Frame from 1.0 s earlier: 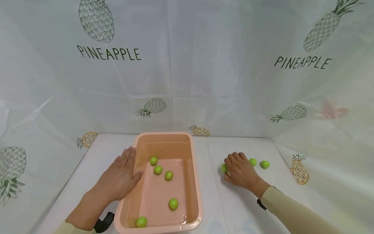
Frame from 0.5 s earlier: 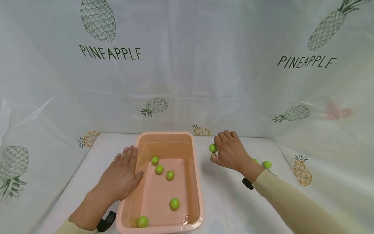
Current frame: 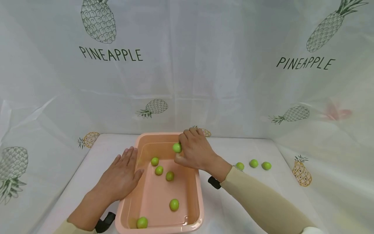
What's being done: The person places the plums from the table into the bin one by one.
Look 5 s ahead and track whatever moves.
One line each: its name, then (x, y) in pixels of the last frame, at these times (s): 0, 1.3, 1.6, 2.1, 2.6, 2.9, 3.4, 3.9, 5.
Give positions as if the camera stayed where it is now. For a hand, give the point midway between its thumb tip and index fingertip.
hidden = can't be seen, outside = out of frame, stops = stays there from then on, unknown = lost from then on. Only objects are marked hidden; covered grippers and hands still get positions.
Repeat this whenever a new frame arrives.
green plum: (177, 148) (166, 163) stops
right hand: (184, 151) (179, 153) (179, 153) (179, 152) (182, 147) (184, 146) (205, 145) (244, 161) (245, 169)

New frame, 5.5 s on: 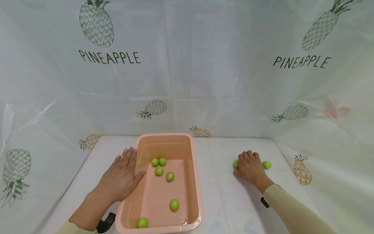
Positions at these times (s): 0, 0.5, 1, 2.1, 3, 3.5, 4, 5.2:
green plum: (237, 164) (234, 161) (227, 157) (208, 146) (172, 152) (170, 152) (168, 170) (168, 170)
right hand: (243, 167) (240, 164) (233, 160) (215, 148) (176, 154) (173, 155) (173, 153) (243, 152)

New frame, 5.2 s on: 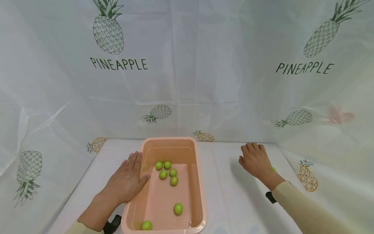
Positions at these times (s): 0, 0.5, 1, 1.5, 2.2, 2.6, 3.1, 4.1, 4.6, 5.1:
green plum: (273, 170) (273, 170) (270, 170) (271, 169) (265, 161) (255, 158) (240, 157) (185, 157) (168, 174) (168, 175)
right hand: (247, 155) (275, 169) (275, 173) (277, 173) (270, 165) (260, 162) (246, 160) (187, 159) (170, 175) (170, 177)

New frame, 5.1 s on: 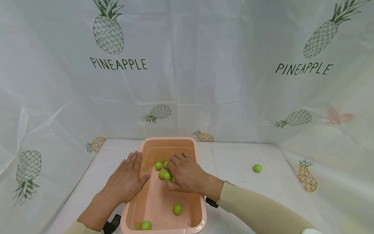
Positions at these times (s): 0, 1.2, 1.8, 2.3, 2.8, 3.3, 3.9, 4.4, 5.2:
green plum: (167, 175) (169, 193) stops
green plum: (257, 168) (257, 168) (257, 168) (257, 168) (257, 168) (249, 164) (213, 148) (181, 152) (183, 180)
right hand: (169, 177) (192, 158) (242, 157) (263, 171) (263, 172) (255, 169) (217, 151) (184, 155) (190, 156)

